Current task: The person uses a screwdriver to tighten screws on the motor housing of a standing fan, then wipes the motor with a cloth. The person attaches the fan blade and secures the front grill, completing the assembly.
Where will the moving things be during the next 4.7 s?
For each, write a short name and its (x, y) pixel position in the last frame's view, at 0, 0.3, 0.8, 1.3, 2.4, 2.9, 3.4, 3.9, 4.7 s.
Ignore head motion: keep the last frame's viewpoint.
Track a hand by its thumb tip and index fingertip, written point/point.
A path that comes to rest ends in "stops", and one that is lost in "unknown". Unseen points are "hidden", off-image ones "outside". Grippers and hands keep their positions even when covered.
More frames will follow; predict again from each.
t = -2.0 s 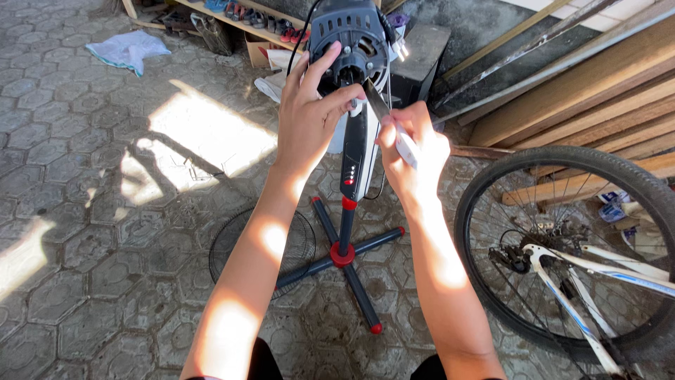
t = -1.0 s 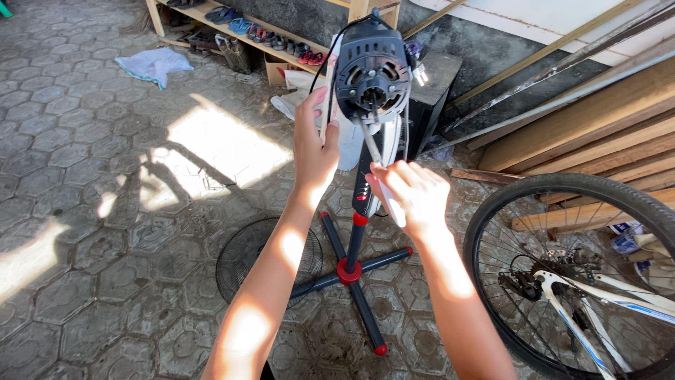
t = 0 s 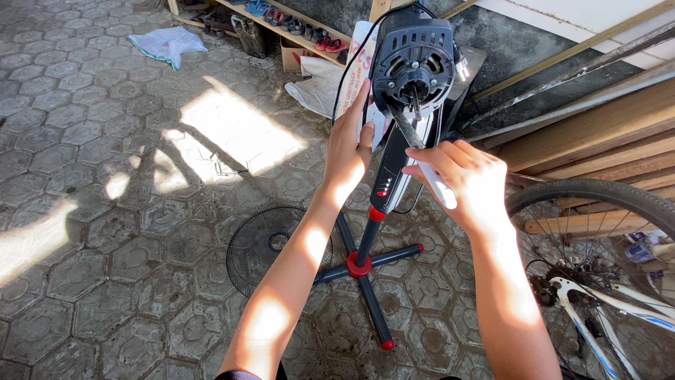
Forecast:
white-handled knife: (421, 155) (415, 147) (422, 153) (436, 150) (447, 153) (431, 155) (430, 157) (431, 155) (442, 146)
left hand: (368, 124)/(364, 81) (368, 126)/(363, 80) (367, 129)/(367, 82) (368, 128)/(369, 83) (369, 129)/(369, 86) (367, 125)/(367, 83) (370, 115)/(353, 75) (384, 99)/(376, 83) (382, 100)/(376, 83)
right hand: (403, 172)/(415, 156) (396, 165)/(410, 144) (404, 170)/(411, 153) (425, 160)/(426, 144) (439, 154)/(442, 146) (414, 159)/(425, 151) (410, 165)/(423, 154) (418, 151)/(429, 146) (442, 149)/(446, 139)

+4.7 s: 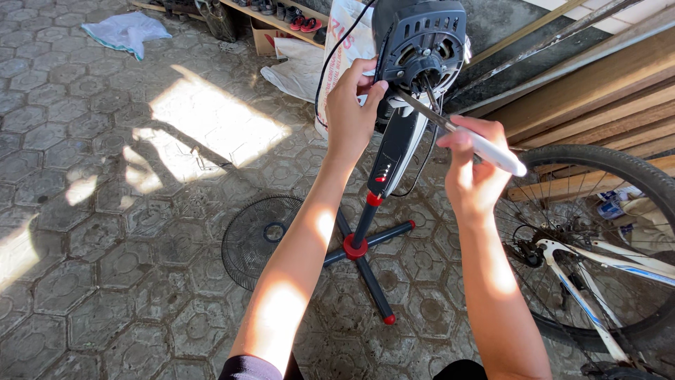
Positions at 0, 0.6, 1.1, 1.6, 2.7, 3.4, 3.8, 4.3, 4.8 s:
white-handled knife: (457, 130) (455, 151) (445, 155) (433, 131) (450, 145) (442, 166) (444, 168) (422, 154) (406, 150)
black and red standing fan: (384, 168) (389, 169) (388, 171) (383, 169) (383, 168) (385, 163) (386, 158) (357, 157) (363, 138)
left hand: (384, 84)/(377, 66) (387, 85)/(379, 67) (386, 85)/(378, 67) (385, 84)/(375, 64) (386, 83)/(375, 67) (381, 81)/(375, 62) (377, 86)/(368, 63) (373, 89)/(370, 65) (369, 99)/(365, 76)
right hand: (458, 133)/(458, 122) (456, 153)/(461, 138) (431, 155)/(445, 141) (426, 148)/(424, 129) (442, 149)/(440, 144) (429, 159)/(452, 162) (426, 168)/(453, 163) (409, 156)/(433, 146) (389, 153)/(414, 141)

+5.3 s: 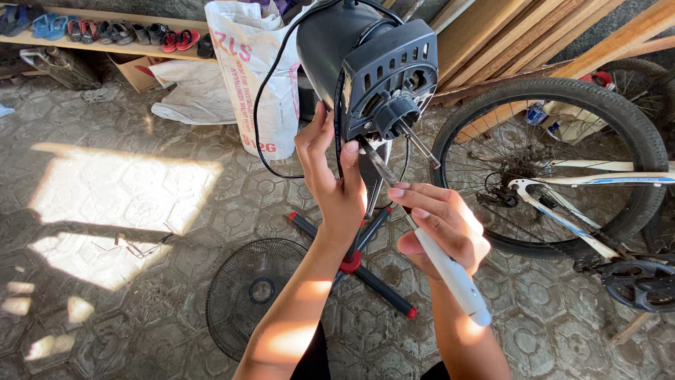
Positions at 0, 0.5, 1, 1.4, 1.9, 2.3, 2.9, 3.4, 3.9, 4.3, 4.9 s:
white-handled knife: (418, 229) (406, 241) (416, 218) (415, 240) (394, 232) (399, 225) (406, 234) (419, 236) (439, 231) (423, 233) (425, 236)
right hand: (397, 250)/(419, 208) (377, 227)/(407, 214) (386, 214)/(413, 191) (384, 231)/(418, 215) (364, 226)/(390, 216) (367, 217)/(396, 203) (376, 224)/(403, 219) (398, 236)/(423, 223) (425, 244)/(448, 224) (407, 238)/(432, 222) (412, 242)/(434, 223)

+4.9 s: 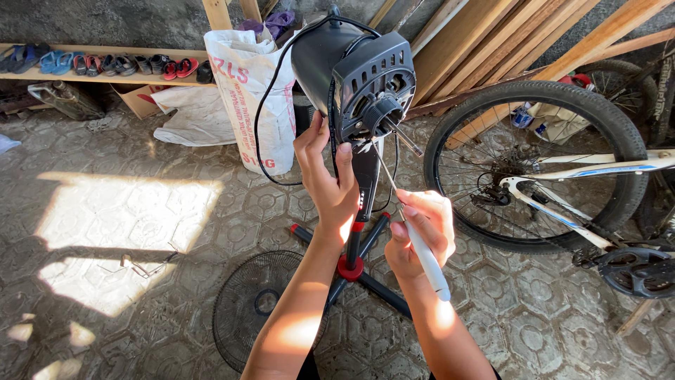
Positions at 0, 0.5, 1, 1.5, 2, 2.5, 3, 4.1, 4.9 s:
white-handled knife: (406, 220) (408, 223) (415, 222) (416, 230) (447, 226) (411, 197) (402, 195) (407, 221) (384, 202)
black and red standing fan: (364, 196) (364, 204) (366, 211) stops
left hand: (346, 143)/(327, 120) (343, 144)/(326, 121) (343, 144)/(326, 122) (343, 143)/(324, 119) (379, 159)/(320, 113) (359, 150)/(314, 111) (356, 149)/(314, 114) (362, 151)/(325, 116) (358, 152)/(325, 116)
right hand: (394, 225)/(413, 208) (396, 227)/(412, 208) (404, 226)/(423, 207) (403, 232)/(426, 223) (440, 223)/(456, 224) (396, 194)/(415, 191) (394, 193)/(406, 190) (387, 211)/(406, 211) (371, 205)/(385, 196)

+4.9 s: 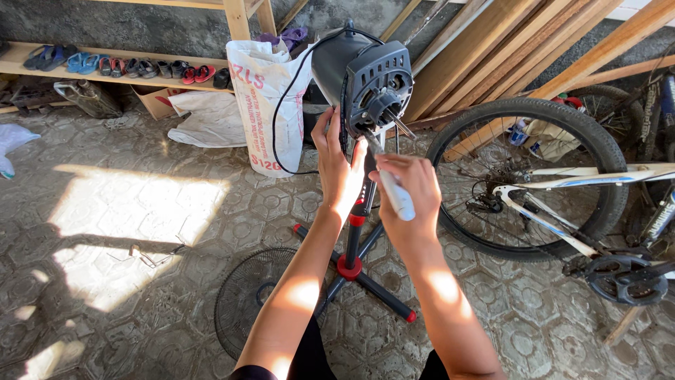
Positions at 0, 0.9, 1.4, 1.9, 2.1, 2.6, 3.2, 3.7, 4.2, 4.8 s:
white-handled knife: (383, 171) (409, 202) (426, 201) (417, 200) (411, 186) (399, 165) (440, 176) (450, 140) stops
black and red standing fan: (364, 191) (367, 191) (371, 193) (384, 192) (386, 195) (371, 192) (365, 189) (371, 191) stops
left hand: (362, 140)/(336, 107) (366, 141)/(339, 110) (359, 133)/(348, 105) (349, 129)/(328, 97) (345, 131)/(329, 101) (342, 131)/(328, 102) (337, 131)/(325, 99) (342, 128)/(323, 97) stops
right hand: (372, 175)/(384, 164) (395, 193)/(421, 199) (409, 191)/(431, 193) (400, 195)/(429, 194) (394, 176)/(418, 179) (386, 151)/(404, 155) (421, 167)/(446, 162) (437, 137)/(459, 135) (430, 130)/(453, 123) (433, 132)/(455, 129)

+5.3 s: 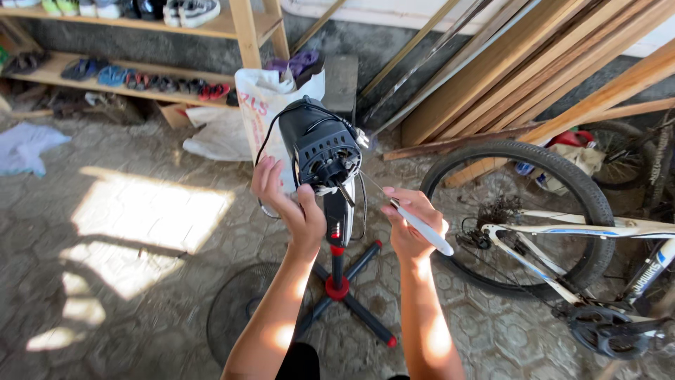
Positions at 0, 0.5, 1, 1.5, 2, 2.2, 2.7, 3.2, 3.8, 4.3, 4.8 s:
white-handled knife: (401, 209) (394, 148) (399, 184) (419, 206) (435, 206) (420, 206) (414, 214) (455, 215) (626, 261) outside outside
black and red standing fan: (336, 224) (340, 187) (341, 206) (342, 207) (345, 208) (340, 208) (345, 210) (369, 220) stops
left hand: (304, 182)/(278, 160) (336, 115)/(334, 93) (342, 146)/(345, 125) (343, 151)/(346, 130) (327, 150)/(329, 126) (325, 157)/(330, 133) (330, 159)/(336, 135) (340, 222)/(342, 210) (610, 307)/(569, 270) outside outside
right hand: (386, 201)/(408, 201) (374, 152)/(402, 132) (380, 176)/(406, 169) (397, 186)/(413, 184) (423, 199)/(438, 196) (404, 205)/(429, 200) (403, 210)/(421, 208) (448, 210)/(466, 209) (616, 366)/(614, 262) outside outside

